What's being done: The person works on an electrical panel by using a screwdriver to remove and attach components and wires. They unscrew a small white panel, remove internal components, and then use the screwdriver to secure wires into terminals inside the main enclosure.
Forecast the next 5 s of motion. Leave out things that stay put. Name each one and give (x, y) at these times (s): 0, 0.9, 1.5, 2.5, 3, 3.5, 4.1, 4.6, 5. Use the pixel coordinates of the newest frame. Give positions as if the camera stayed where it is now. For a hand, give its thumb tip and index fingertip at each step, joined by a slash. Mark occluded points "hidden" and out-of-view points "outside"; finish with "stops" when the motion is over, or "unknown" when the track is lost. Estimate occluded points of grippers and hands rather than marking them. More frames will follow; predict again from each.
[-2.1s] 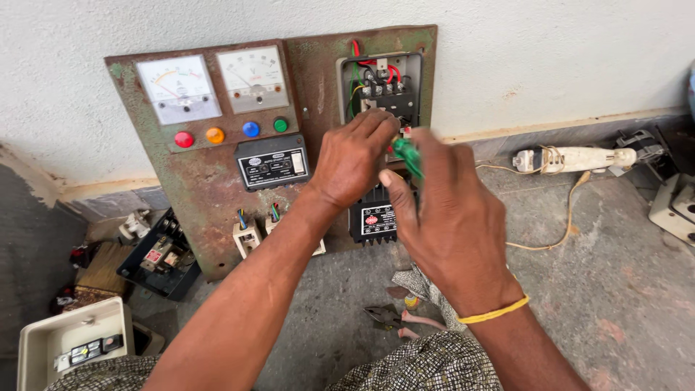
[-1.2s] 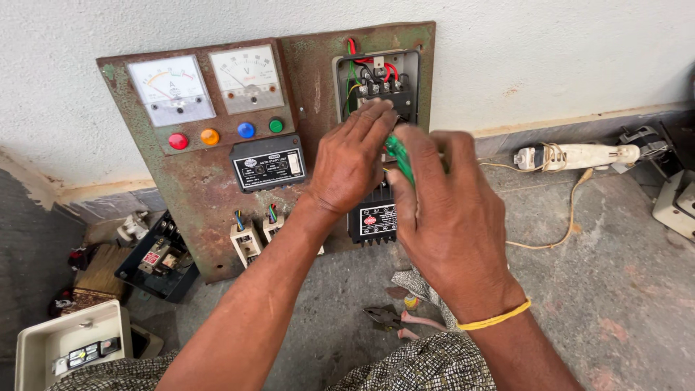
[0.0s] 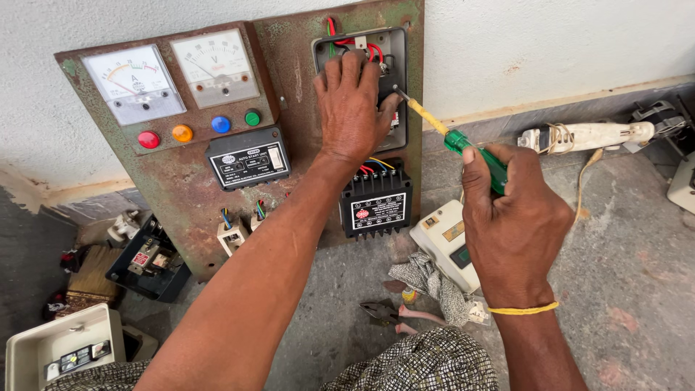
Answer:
green-handled screwdriver with yellow shaft: (447, 134) (447, 122) (399, 90) (439, 109) (439, 108) (437, 110) (437, 109) (442, 116) (384, 257)
black contactor cover with grey lever: (387, 85) (387, 85) (387, 85) (387, 85) (387, 85) (387, 85) (387, 85) (387, 85) (368, 93)
left hand: (394, 102)/(376, 70) (395, 99)/(374, 70) (391, 102)/(372, 72) (412, 118)/(427, 99) (427, 112)/(430, 92) (423, 118)/(435, 95) (416, 121)/(432, 91) (423, 117)/(427, 96) (341, 106)/(347, 89)
right hand: (466, 154)/(487, 152) (466, 126)/(497, 157) (487, 90)/(450, 113) (446, 136)/(473, 90) (452, 130)/(486, 112) (444, 137)/(472, 97) (448, 135)/(474, 93) (457, 138)/(477, 117) (410, 246)/(414, 248)

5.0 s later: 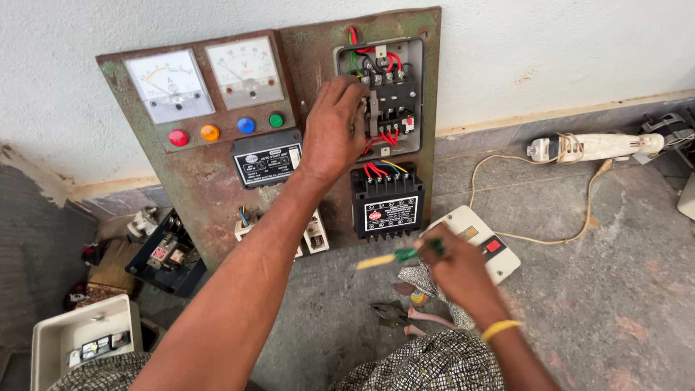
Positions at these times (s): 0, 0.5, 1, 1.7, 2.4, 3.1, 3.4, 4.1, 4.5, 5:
green-handled screwdriver with yellow shaft: (395, 256) (360, 265) stops
right hand: (421, 247)/(425, 250) (416, 150)/(425, 163) (408, 93)/(424, 104) (411, 86)/(427, 102) (407, 92)/(425, 108) (409, 90)/(424, 103) (408, 89)/(424, 103) (406, 92)/(422, 101) (409, 95)/(423, 93) (409, 97)/(416, 91)

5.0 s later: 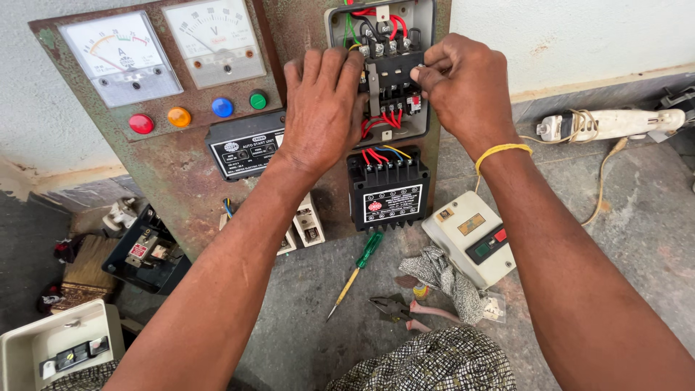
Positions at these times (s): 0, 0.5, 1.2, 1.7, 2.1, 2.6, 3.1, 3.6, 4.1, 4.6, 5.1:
black contactor cover with grey lever: (392, 72) (376, 143) (318, 273) (312, 279) stops
left hand: (359, 100)/(359, 53) (340, 173)/(338, 133) (295, 294)/(293, 269) (291, 296)/(289, 274) (290, 301)/(286, 273) (311, 191)/(319, 165) (349, 78)/outside (357, 74)/(360, 5) (350, 72)/(361, 7) (351, 73)/(361, 2) (347, 76)/(363, 1)
right hand: (416, 72)/(425, 65) (402, 146)/(412, 141) (333, 266)/(335, 255) (327, 272)/(327, 260) (325, 275)/(331, 265) (327, 262)/(330, 261) (330, 258)/(333, 259) (342, 241)/(340, 241) (382, 105)/(385, 104) (369, 86)/(380, 94) (371, 91)/(380, 95)

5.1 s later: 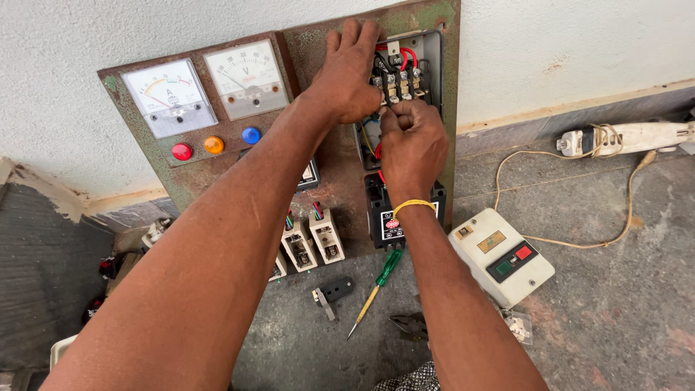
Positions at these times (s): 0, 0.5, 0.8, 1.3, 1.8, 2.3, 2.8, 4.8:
right hand: (385, 112)/(393, 116) (378, 109)/(385, 111) (379, 110)/(387, 110) (384, 111)/(389, 105) (383, 113)/(390, 112) (385, 111)/(391, 111) (389, 117)/(393, 110) (395, 302)/(393, 299)

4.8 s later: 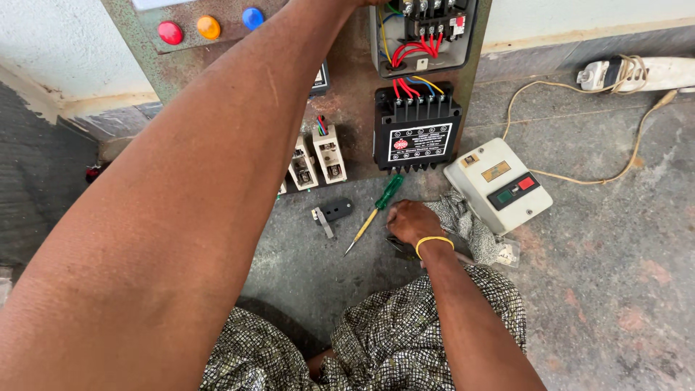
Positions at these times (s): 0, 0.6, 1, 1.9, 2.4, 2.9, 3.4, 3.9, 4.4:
green-handled screwdriver with yellow shaft: (376, 211) (379, 214) (395, 202) (489, 63) (488, 61) (476, 67) (462, 68) (457, 70) (460, 85)
right hand: (393, 225)/(391, 223) (380, 197)/(395, 211) (395, 186)/(398, 186) (512, 98)/(497, 87) (507, 104)/(493, 89) (493, 108)/(484, 91) (477, 112)/(473, 95) (474, 115)/(470, 99) (476, 127)/(473, 111)

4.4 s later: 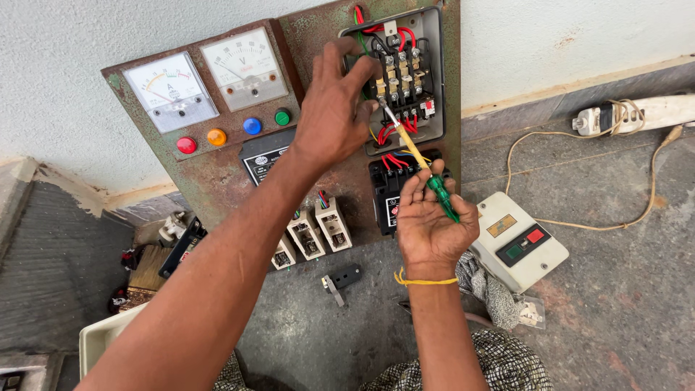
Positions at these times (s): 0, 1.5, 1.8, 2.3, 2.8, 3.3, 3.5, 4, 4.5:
green-handled screwdriver with yellow shaft: (426, 168) (440, 291) (375, 310) stops
small brass contact strip: (380, 88) (380, 88) (380, 88) (377, 85) (377, 81) (375, 74) (372, 70) (413, 48) (424, 64)
left hand: (370, 106)/(375, 75) (357, 110)/(365, 61) (346, 102)/(357, 54) (338, 112)/(354, 61) (340, 116)/(354, 62) stops
right hand: (455, 195)/(451, 181) (438, 269)/(453, 269) (444, 193)/(444, 190) (379, 93)/(374, 77) (386, 91)/(375, 76) (379, 83)/(384, 84) (374, 84)/(381, 84) (417, 41)/(415, 45) (429, 57)/(423, 54)

